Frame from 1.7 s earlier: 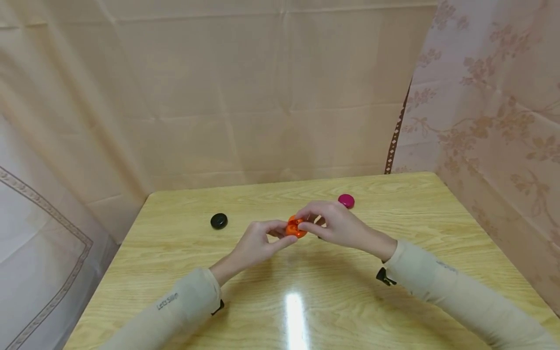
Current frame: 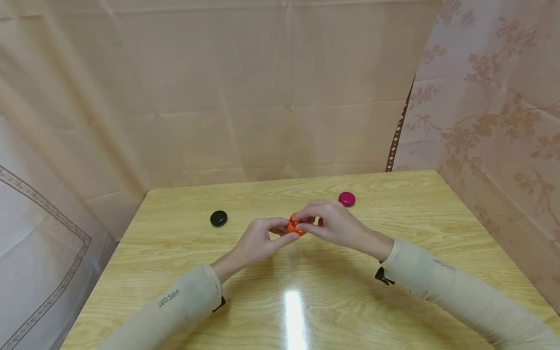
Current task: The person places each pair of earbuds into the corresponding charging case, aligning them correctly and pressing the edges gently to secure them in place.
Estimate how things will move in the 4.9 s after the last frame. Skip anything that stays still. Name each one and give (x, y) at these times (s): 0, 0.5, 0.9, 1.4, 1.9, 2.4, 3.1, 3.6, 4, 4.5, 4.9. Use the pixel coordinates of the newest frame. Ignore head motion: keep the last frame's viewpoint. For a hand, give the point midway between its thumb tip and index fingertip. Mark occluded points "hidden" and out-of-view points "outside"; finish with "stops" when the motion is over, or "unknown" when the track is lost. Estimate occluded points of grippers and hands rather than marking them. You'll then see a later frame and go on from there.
right hand: (296, 227) (296, 226) (297, 226) (297, 226) (298, 224) (304, 213) (302, 218) stops

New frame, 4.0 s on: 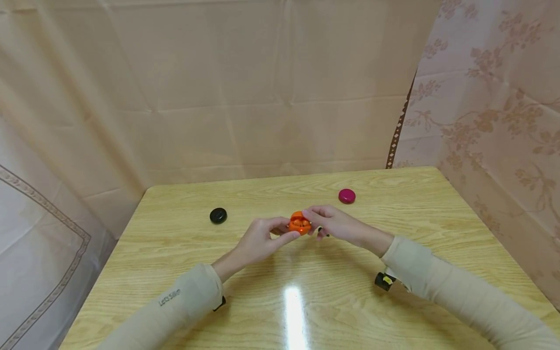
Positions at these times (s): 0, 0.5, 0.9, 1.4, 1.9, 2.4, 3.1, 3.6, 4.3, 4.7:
orange earbud charging case: (299, 223) (299, 225) (298, 223) (297, 222) (297, 220) (298, 220) (309, 218) (325, 224) (350, 212) (356, 210)
left hand: (300, 232) (300, 231) (299, 229) (298, 227) (300, 226) (301, 225) (312, 225) (325, 231) (347, 213) (357, 212)
right hand: (301, 218) (302, 219) (300, 219) (299, 218) (301, 218) (303, 216) (319, 216) (330, 223) (354, 211) (361, 207)

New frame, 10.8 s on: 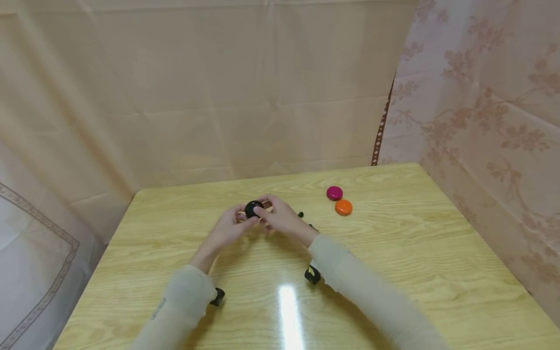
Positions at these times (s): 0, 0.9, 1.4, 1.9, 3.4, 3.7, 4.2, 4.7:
black earbud charging case: (253, 209) (282, 213) (282, 218) (283, 221) (284, 218) stops
left hand: (257, 215) (282, 216) (282, 221) (285, 226) (285, 224) stops
right hand: (256, 206) (284, 211) (284, 216) (285, 220) (286, 217) (285, 216) (285, 212) (286, 211)

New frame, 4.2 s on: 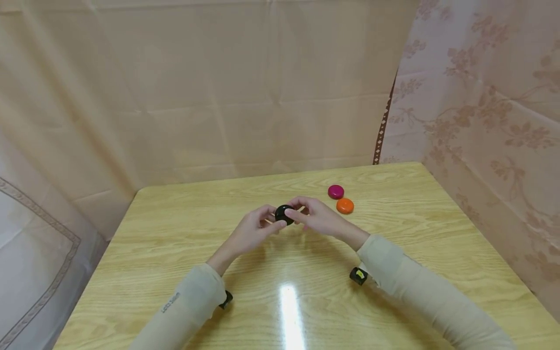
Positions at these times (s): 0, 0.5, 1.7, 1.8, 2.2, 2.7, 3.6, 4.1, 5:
right hand: (286, 211) (287, 209) (289, 208) (289, 207) (296, 204) (304, 216) (311, 230) stops

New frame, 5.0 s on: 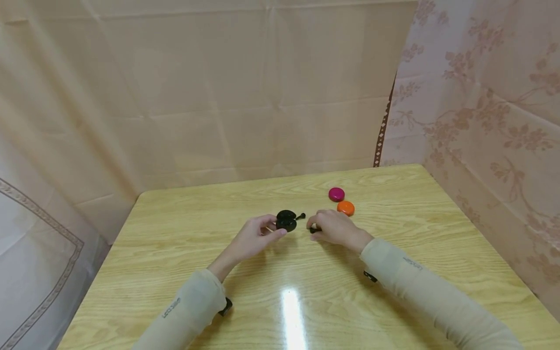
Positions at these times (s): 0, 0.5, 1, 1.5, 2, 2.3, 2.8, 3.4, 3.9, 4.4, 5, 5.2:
black earbud: (314, 230) (314, 230) (314, 229) (314, 229) (313, 226) (313, 224) (312, 221) (307, 213) (303, 210) stops
right hand: (310, 233) (310, 233) (311, 234) (311, 233) (311, 231) (311, 229) (308, 223) (304, 215) (303, 210) (301, 207) stops

